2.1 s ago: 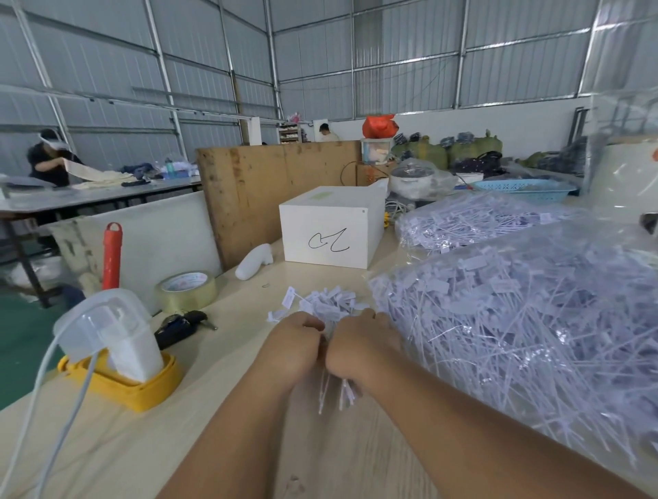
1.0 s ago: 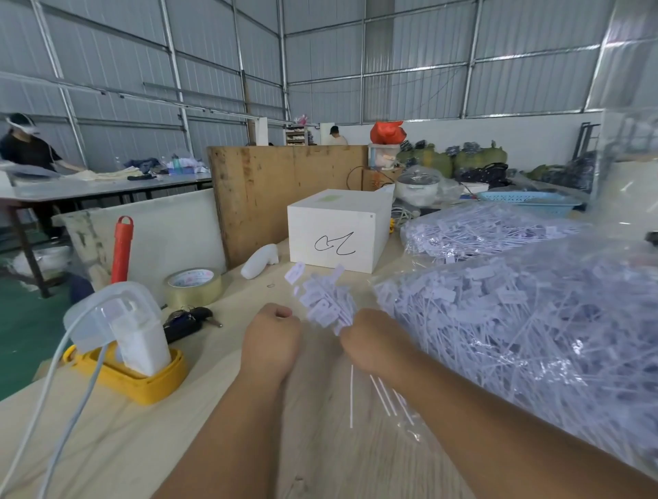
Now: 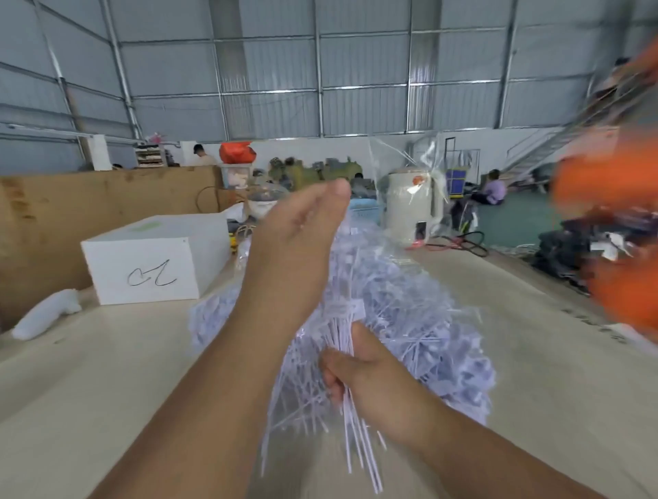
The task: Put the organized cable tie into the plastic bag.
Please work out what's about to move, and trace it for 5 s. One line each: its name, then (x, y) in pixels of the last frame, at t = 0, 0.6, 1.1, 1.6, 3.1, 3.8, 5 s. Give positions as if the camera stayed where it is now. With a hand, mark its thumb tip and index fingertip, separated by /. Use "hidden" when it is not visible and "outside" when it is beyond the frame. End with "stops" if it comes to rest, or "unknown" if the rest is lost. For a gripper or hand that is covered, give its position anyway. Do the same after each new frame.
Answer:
bundle of white cable ties: (341, 324) (351, 319) (357, 315) (381, 324) (393, 283) (366, 370) (361, 272)
clear plastic bag of cable ties: (365, 329) (365, 329) (365, 329) (365, 329) (330, 324) (337, 325) (324, 322)
left hand: (346, 177)/(351, 175) (338, 233)/(360, 239) (400, 193)/(408, 179) (432, 269)/(417, 259) (366, 394)/(352, 343) (292, 287)/(307, 296) (371, 374)/(351, 367)
right hand: (323, 349)/(331, 358) (323, 350)/(320, 359) (324, 348)/(326, 368) (328, 348)/(332, 350) (374, 321)/(399, 344) (385, 410)/(407, 409) (337, 299)/(372, 278)

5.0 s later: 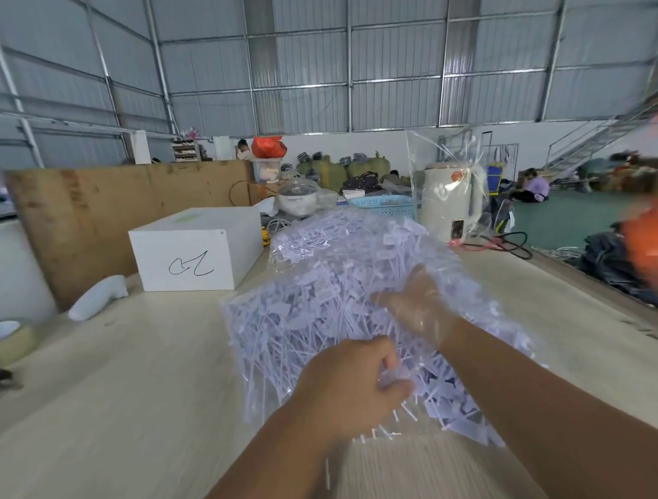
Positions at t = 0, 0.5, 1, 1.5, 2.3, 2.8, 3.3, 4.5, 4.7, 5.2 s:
clear plastic bag of cable ties: (360, 319) (367, 321) (365, 322) (372, 334) (363, 332) (365, 331) (361, 322) (345, 329) (344, 329) (346, 321)
left hand: (413, 376)/(391, 367) (363, 376)/(372, 368) (368, 381)/(363, 390) (320, 400)/(302, 344) (207, 403)/(201, 388) (374, 421)/(364, 410) (420, 387)/(401, 373) (491, 382)/(481, 327) (469, 348)/(458, 321) (462, 381)/(478, 327)
right hand: (374, 296)/(410, 277) (385, 371)/(417, 297) (390, 364)/(399, 314) (347, 435)/(346, 404) (310, 379)/(322, 373) (447, 366)/(440, 349) (455, 377)/(458, 380) (501, 347)/(517, 356) (522, 354)/(511, 354) (495, 384)/(495, 332)

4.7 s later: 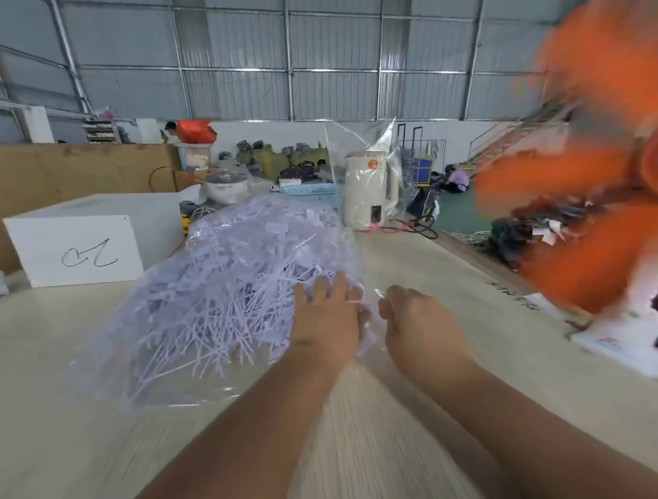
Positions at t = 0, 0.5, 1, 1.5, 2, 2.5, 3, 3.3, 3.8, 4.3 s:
clear plastic bag of cable ties: (242, 303) (241, 295) (243, 293) (244, 302) (253, 300) (258, 302) (261, 306) (264, 305) (259, 308) (258, 304)
left hand: (359, 313)/(354, 291) (350, 341)/(365, 293) (236, 307)/(232, 259) (188, 361)/(191, 365) (255, 311)/(260, 305) (271, 361)/(273, 316) (223, 337)/(191, 301) (225, 337)/(194, 302) (242, 364)/(229, 311) (213, 340)/(178, 302)
right hand: (390, 310)/(384, 311) (366, 336)/(369, 293) (353, 367)/(336, 344) (329, 348)/(335, 339) (263, 333)/(276, 281) (311, 346)/(312, 328) (289, 328)/(305, 326) (303, 365)/(308, 353) (295, 366)/(300, 357) (303, 362)/(315, 323)

